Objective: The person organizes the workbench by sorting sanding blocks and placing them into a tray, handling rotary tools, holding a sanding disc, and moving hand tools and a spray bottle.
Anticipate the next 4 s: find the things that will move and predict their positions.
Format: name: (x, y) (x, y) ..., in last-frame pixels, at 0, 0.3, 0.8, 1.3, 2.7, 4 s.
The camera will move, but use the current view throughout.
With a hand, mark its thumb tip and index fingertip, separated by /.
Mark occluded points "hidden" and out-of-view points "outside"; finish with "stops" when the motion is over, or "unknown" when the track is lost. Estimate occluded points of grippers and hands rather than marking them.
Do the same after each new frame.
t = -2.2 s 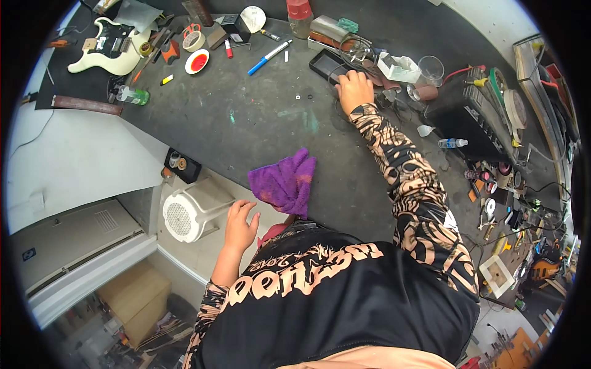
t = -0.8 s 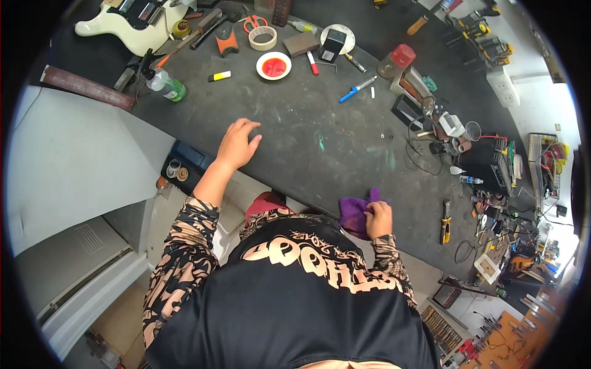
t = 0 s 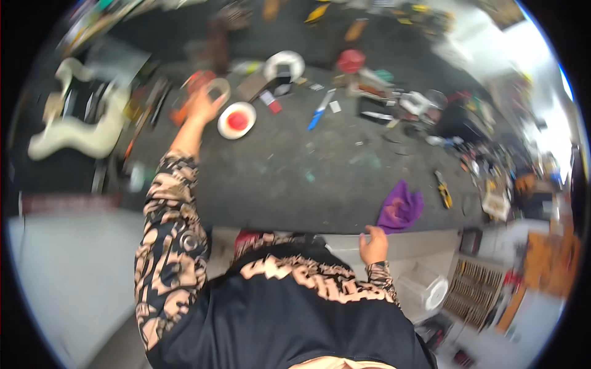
roll of masking tape: (217, 90) (215, 100) (321, 185) (456, 160) (482, 103) (483, 107)
gray-brown sanding pad: (251, 86) (251, 86) (251, 86) (251, 86) (251, 86) (321, 90)
left hand: (223, 100)/(206, 87) (219, 104)/(209, 83) (313, 192)/(318, 156) (371, 211)/(355, 181) (323, 224)/(300, 211) (308, 110)/(308, 75)
right hand: (362, 236)/(366, 227) (349, 260)/(356, 253) (325, 221)/(350, 189) (444, 168)/(460, 154) (475, 110)/(499, 116) (386, 109)/(397, 107)

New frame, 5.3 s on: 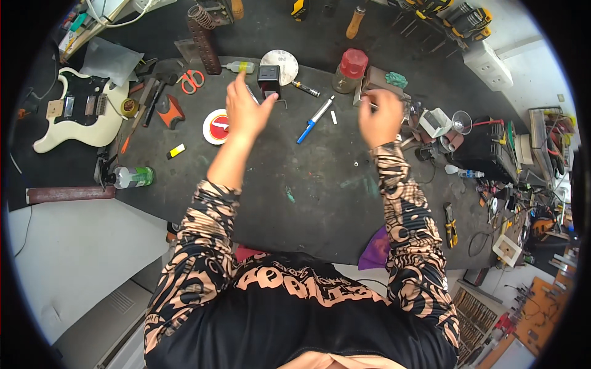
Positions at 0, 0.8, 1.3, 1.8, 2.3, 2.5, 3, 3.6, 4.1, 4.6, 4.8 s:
round sanding disc: (279, 67) (315, 78) (354, 139) (348, 217) (435, 318) (462, 323) hidden hidden hidden hidden hidden
small black box: (269, 79) (265, 64) (262, 55) (260, 61) stops
left hand: (276, 96)/(247, 71) (280, 74)/(259, 52) (272, 68)/(253, 42) (331, 203)/(335, 192) (432, 305)/(436, 297) (450, 306)/(460, 293) (501, 263)/(507, 252) (477, 283)/(476, 277) (457, 314)/(452, 311) (400, 334)/(393, 330) (368, 333)/(360, 328)
right hand: (363, 99)/(368, 91) (339, 94)/(337, 87) (373, 163)/(376, 156) (359, 237)/(370, 223) (427, 320)/(431, 314) (451, 324)/(454, 319) (543, 318)/(545, 316) unknown

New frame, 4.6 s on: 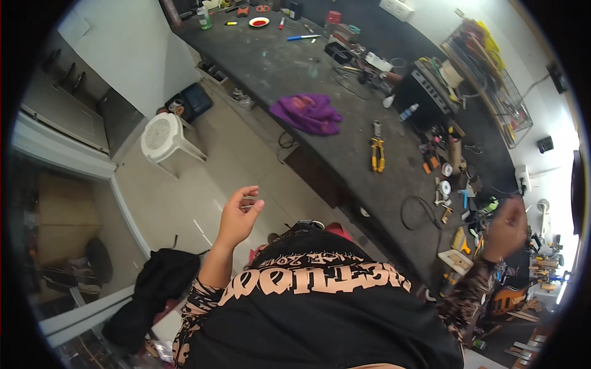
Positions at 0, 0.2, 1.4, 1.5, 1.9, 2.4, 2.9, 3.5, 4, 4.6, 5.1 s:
green spray bottle: (204, 18) (204, 18) (200, 24) (199, 22) (196, 14) (190, 18) (196, 20) (193, 25) (193, 18) stops
orange curved sanding block: (243, 11) (243, 11) (243, 11) (243, 11) (239, 15) (203, 24) stops
gray-brown sanding pad: hidden hidden (237, 5) (237, 5) (237, 5) (237, 5) (242, 3) (258, 12) (289, 36) (326, 20) (343, 27)
left hand: (261, 204)/(257, 188) (230, 161)/(228, 149) (205, 31)/(199, 28) (205, 28)/(199, 26) (202, 18)/(196, 16) (196, 22)/(191, 22) (201, 24)/(199, 24) (196, 28)/(187, 23) (271, 45)/(283, 27) (312, 27)/(323, 16) (332, 33)/(341, 24)
right hand: (512, 201)/(516, 195) (363, 175)/(366, 167) (244, 44)/(251, 42) (235, 36)/(242, 33) (237, 23)/(254, 16) (205, 33)/(211, 23) (235, 4)/(245, 10) (257, 16)/(261, 22) (282, 44)/(284, 48) (351, 41)/(354, 36) (363, 32)/(371, 30)

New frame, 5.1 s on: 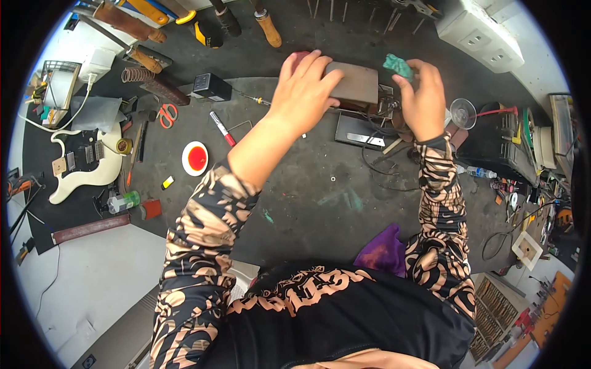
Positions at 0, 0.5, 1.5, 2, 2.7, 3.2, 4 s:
small green rag: (398, 66) (355, 70) (357, 68) (357, 68) (357, 68) (357, 68) hidden
orange-handled scissors: (166, 114) (166, 114) (166, 114) (169, 108) (341, 353) (524, 334) hidden
left hand: (335, 102)/(341, 76) (298, 150)/(292, 125) (153, 148)/(148, 144) (144, 189)/(138, 179) (329, 335)/(349, 344) (517, 324)/(534, 314) unknown
right hand: (397, 76)/(409, 64) (367, 76)/(367, 57) (180, 153)/(184, 138) (172, 120)/(181, 104) (314, 351)/(343, 353) (485, 357)/(502, 356) (515, 273)/(526, 264)

